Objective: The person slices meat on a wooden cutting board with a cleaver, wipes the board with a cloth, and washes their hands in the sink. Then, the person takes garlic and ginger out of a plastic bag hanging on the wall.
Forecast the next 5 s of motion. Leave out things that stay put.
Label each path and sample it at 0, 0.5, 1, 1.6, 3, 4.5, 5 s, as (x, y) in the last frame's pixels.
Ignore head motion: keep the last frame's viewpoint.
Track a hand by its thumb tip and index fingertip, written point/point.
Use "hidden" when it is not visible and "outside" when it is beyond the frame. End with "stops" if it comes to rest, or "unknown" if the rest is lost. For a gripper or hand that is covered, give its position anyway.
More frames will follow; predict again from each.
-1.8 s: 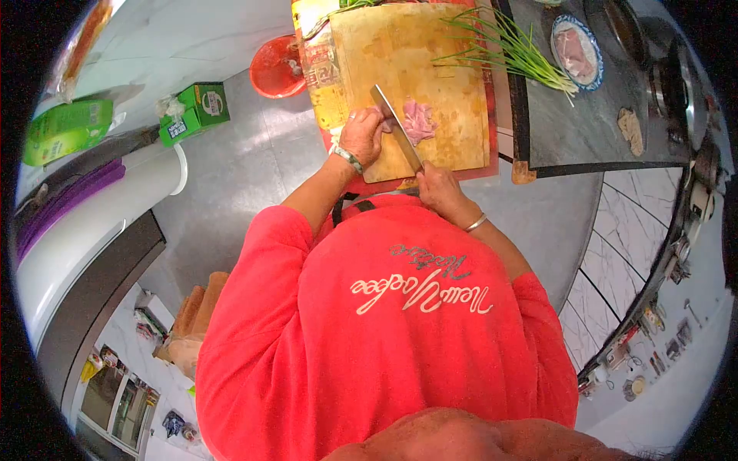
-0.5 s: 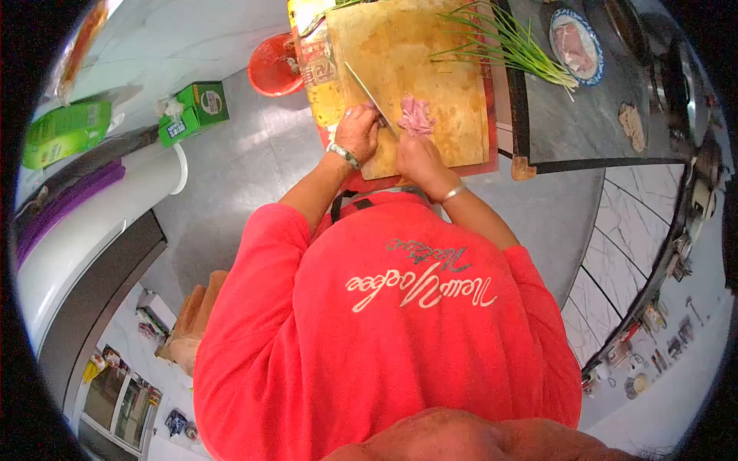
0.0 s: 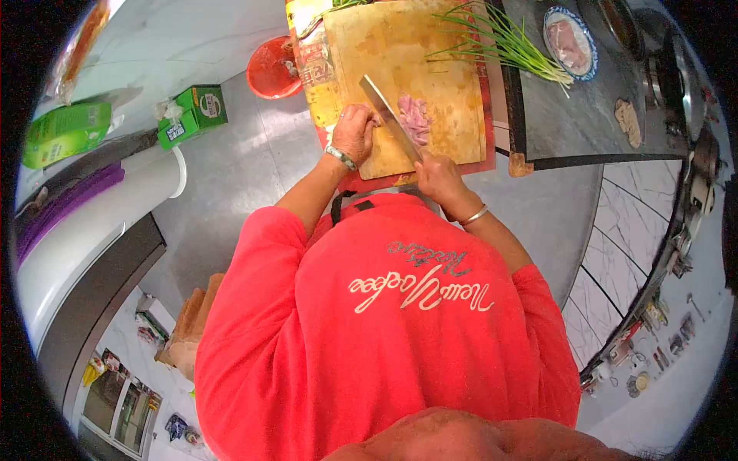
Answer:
steel cleaver: (390, 118) (388, 126) (357, 94) (384, 120) (375, 123) (373, 109) (372, 123)
small chunk of raw meat: (377, 119) (374, 120) (372, 117) (373, 119) (366, 122) (367, 128) (365, 129)
right hand: (417, 166)/(423, 161) (418, 173)/(421, 168) (389, 140)/(396, 137) (413, 166)/(419, 162) (406, 164)/(411, 160) (399, 151)/(404, 145) (399, 166)/(406, 165)

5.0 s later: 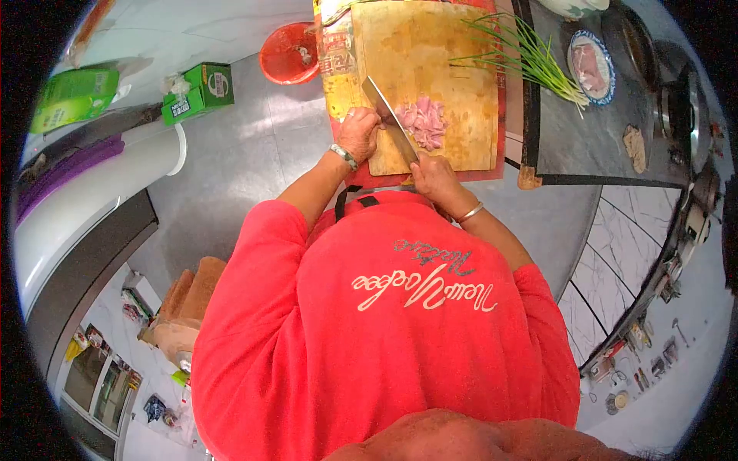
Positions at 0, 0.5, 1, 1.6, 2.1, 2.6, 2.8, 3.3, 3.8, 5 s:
steel cleaver: (390, 120) (388, 100) (386, 117) (370, 92) (390, 111) (387, 123) (385, 120) (374, 98) (450, 105) (477, 105)
left hand: (376, 125)/(378, 122) (375, 127)/(377, 123) (374, 126)/(376, 125) (372, 127)/(373, 126) (372, 127)/(375, 126) (371, 128)/(373, 128) (370, 128)/(373, 128) (371, 126)/(373, 126) (399, 106)/(402, 105) (409, 116)/(414, 106)
right hand: (412, 166)/(419, 165) (406, 144)/(412, 141) (411, 163)/(418, 162) (390, 134)/(397, 136) (412, 155)/(418, 153) (413, 165)/(419, 161) (409, 164)/(417, 163) (395, 138)/(402, 136) (458, 143)/(455, 148) (473, 144)/(471, 151)

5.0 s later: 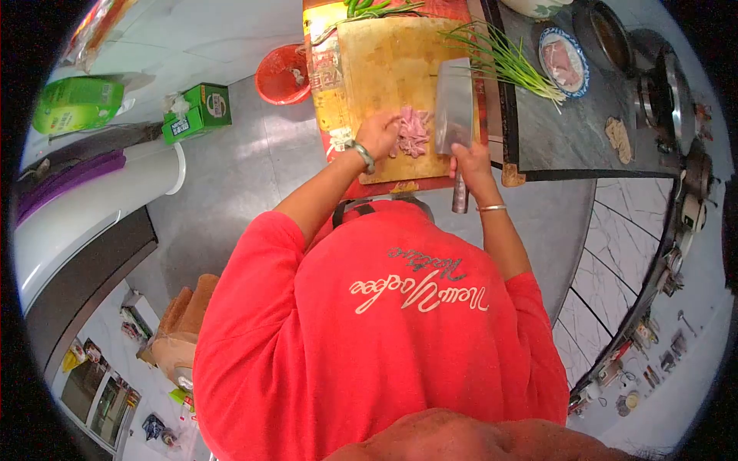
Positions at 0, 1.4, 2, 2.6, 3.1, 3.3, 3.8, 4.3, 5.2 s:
steel cleaver: (454, 108) (423, 119) (422, 119) (423, 125) (412, 122) (419, 124) (439, 128) (445, 136) (450, 137)
pile of sliced raw meat: (412, 131) (429, 122) (439, 119) (427, 130) (399, 117) (419, 134) (435, 129) (441, 136) (446, 137)
left hand: (392, 124)/(397, 115) (428, 135)/(417, 116) (434, 129)/(433, 106) (429, 123)/(435, 117) (447, 132)/(446, 123) (451, 117)/(449, 114) (374, 96)/(379, 86) (393, 141)/(394, 136) (397, 100)/(394, 99)
right hand: (454, 145)/(453, 153) (435, 151)/(433, 162) (440, 151)/(436, 159) (438, 153)/(436, 163) (429, 153)/(425, 164) (433, 154)/(431, 166) (455, 155)/(450, 166) (460, 164)/(458, 176) (462, 165)/(461, 177)

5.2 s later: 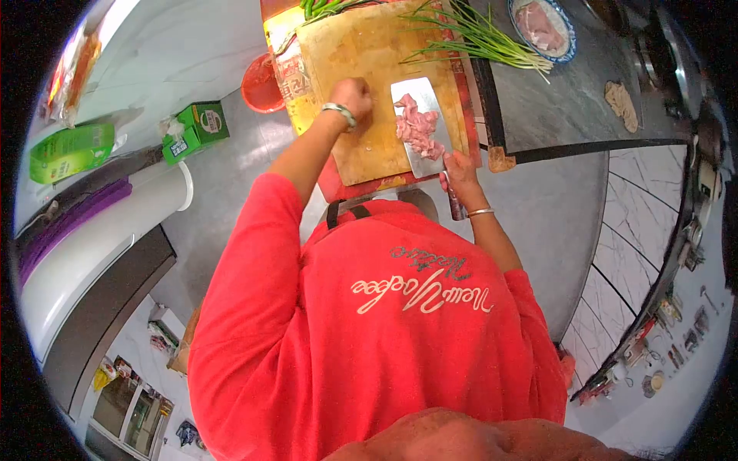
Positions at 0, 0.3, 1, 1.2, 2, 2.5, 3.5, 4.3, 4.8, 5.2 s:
steel cleaver: (421, 127) (416, 128) (413, 129) (418, 132) (416, 127) (413, 115) stops
pile of sliced raw meat: (419, 128) (411, 132) (410, 128) (416, 131) (417, 128) (416, 114) stops
beige dishcloth: (620, 105) (620, 105) (620, 105) (620, 105) (620, 105) (620, 105) (620, 105) (614, 93) (611, 97) (605, 102)
left hand: (367, 95)/(365, 95) (396, 100)/(395, 93) (362, 95)/(365, 80) (362, 147)/(361, 139) (401, 110)/(408, 103) (406, 123)/(402, 114) (523, 160)/(536, 140) (529, 158)/(537, 134) stops
right hand: (445, 154)/(446, 166) (440, 152)/(440, 166) (437, 153)/(439, 166) (442, 157)/(444, 169) (438, 152)/(440, 163) (435, 144)/(435, 148) (551, 202)/(552, 191) (622, 106)/(627, 101) (623, 118)/(627, 108) (599, 119)/(596, 115)

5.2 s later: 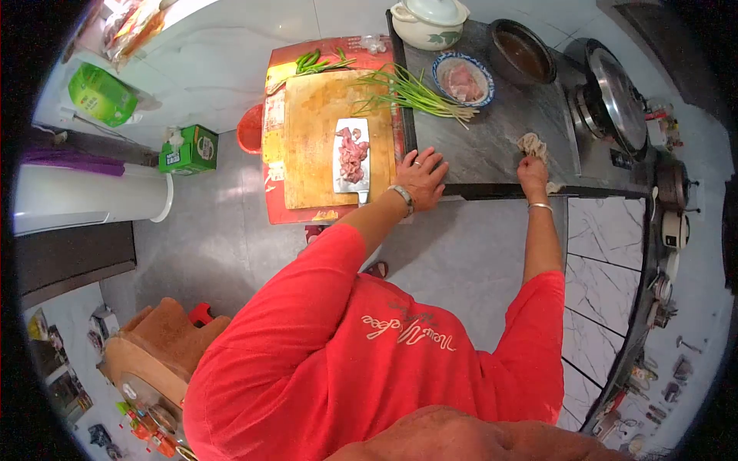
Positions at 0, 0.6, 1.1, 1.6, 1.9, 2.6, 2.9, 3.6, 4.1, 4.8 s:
steel cleaver: (352, 157) (352, 157) (352, 156) (349, 136) (366, 121) (365, 135) (358, 138) (350, 157) (352, 148) (353, 149)
pile of sliced raw meat: (352, 156) (352, 156) (352, 156) (351, 136) (372, 122) (369, 135) (362, 137) (350, 157) (352, 147) (355, 147)
beige dishcloth: (533, 150) (370, 207) (301, 190) (323, 166) (325, 173) (330, 188) (306, 129) (304, 144) (313, 207) (277, 154)
left hand: (440, 187)/(445, 164) (358, 206)/(364, 190) (290, 193)/(292, 173) (341, 194)/(350, 173) (370, 152)/(376, 143) (314, 191)/(330, 177) (299, 135)/(298, 116) (293, 149)/(298, 135) (317, 215)/(330, 205) (280, 153)/(285, 146)
right hand: (523, 162)/(522, 161) (384, 188)/(381, 177) (357, 213)/(368, 208) (360, 202)/(362, 198) (367, 195)/(372, 191) (370, 210)/(375, 205) (366, 210)/(371, 206) (362, 214)/(365, 212) (365, 199)/(372, 195) (370, 209)/(380, 197)

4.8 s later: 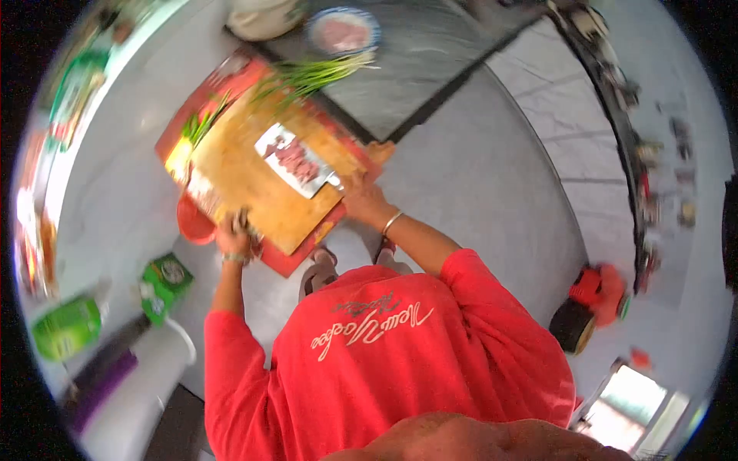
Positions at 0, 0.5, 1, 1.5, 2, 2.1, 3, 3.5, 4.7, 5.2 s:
beige dishcloth: (239, 224) (342, 194) (430, 174) (489, 163) (568, 173) (567, 173) (618, 162) (635, 170) (646, 165) (645, 167)
left hand: (241, 221)/(239, 212) (302, 297)/(307, 292) (388, 231)/(385, 229) (495, 165)/(487, 162) (571, 175)/(569, 174) (569, 174)/(567, 173) (620, 162)/(620, 160) (638, 170)/(636, 167) (647, 163)/(646, 160) (646, 165)/(645, 163)
right hand: (352, 196)/(351, 180) (470, 274)/(472, 263) (513, 278)/(512, 272) (525, 283)/(523, 283) (544, 277)/(541, 279) (557, 271)/(553, 272) (603, 235)/(600, 235) (625, 231)/(624, 230) (650, 175)/(646, 178) (640, 175)/(639, 176)

